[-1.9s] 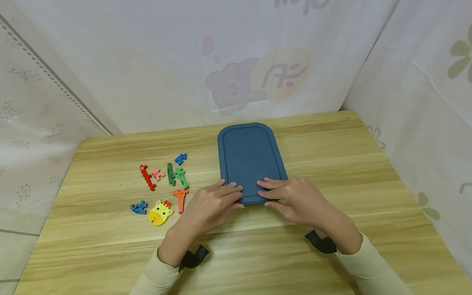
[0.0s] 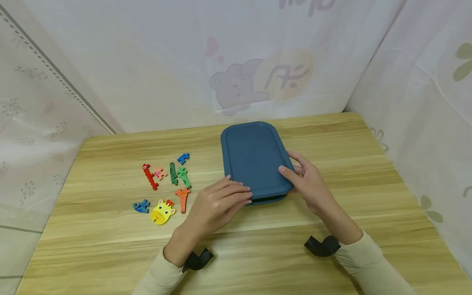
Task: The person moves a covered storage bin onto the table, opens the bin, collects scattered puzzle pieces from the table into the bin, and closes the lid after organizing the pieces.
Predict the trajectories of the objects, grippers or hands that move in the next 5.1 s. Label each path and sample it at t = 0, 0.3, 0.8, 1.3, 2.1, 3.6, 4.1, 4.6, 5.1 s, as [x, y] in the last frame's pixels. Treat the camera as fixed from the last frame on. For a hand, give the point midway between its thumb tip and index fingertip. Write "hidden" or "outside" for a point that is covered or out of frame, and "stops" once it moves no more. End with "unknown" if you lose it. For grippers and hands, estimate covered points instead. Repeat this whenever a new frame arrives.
blue plastic bin lid: [256, 160] [257, 159] [265, 152] [290, 141] [306, 145] [312, 161] stops
left hand: [258, 201] [259, 203] [259, 195] [239, 175] [235, 172] stops
right hand: [292, 159] [294, 158] [302, 154] [326, 146] [342, 148] [347, 163] [349, 165] [349, 164] [326, 149]

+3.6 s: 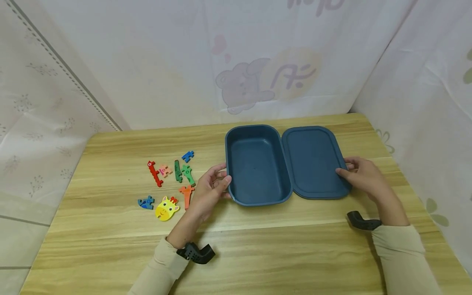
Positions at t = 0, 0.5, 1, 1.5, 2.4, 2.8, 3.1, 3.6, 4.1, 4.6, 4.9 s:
left hand: [237, 171] [237, 171] [237, 171] [237, 171] [237, 171] [237, 170] [237, 170] [237, 168] [236, 169] [221, 170] [210, 167]
right hand: [351, 164] [354, 166] [354, 165] [331, 150] [297, 149] [292, 151] [292, 152] stops

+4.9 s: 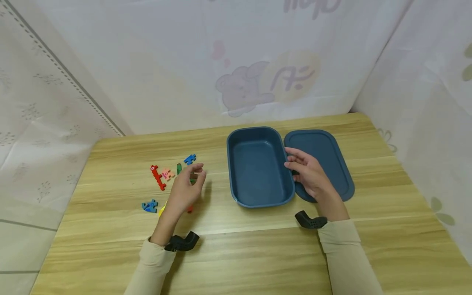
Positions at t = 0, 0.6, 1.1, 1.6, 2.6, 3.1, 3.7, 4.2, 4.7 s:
light green puzzle piece: [193, 180] [193, 180] [193, 180] [192, 178] [195, 174] [193, 172] [193, 169] [194, 166] [197, 166]
left hand: [212, 169] [204, 174] [201, 177] [204, 177] [202, 177] [202, 174] [198, 167] [201, 165] [206, 164]

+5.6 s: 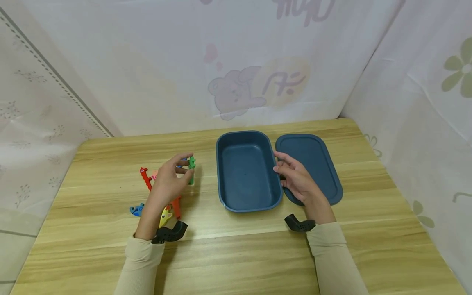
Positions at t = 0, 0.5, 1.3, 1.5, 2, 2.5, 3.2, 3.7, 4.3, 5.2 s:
light green puzzle piece: [192, 170] [194, 168] [201, 163] [206, 164] [215, 166] [220, 165] [227, 166] [232, 166] stops
left hand: [200, 163] [203, 161] [210, 155] [215, 157] [224, 158] [229, 158] [235, 158] [241, 159] [249, 164] [247, 164]

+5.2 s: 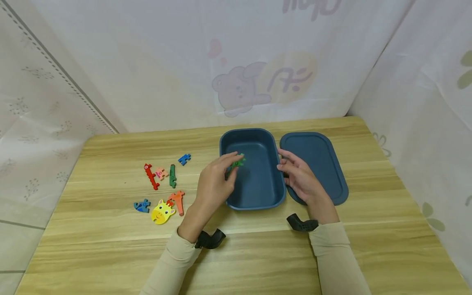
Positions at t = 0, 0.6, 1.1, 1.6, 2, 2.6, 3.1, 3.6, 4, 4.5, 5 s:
light green puzzle piece: [237, 165] [243, 176] stops
left hand: [249, 162] [246, 160] [233, 154] [227, 153] [222, 154] [218, 153] [211, 154] [205, 155] [203, 155] stops

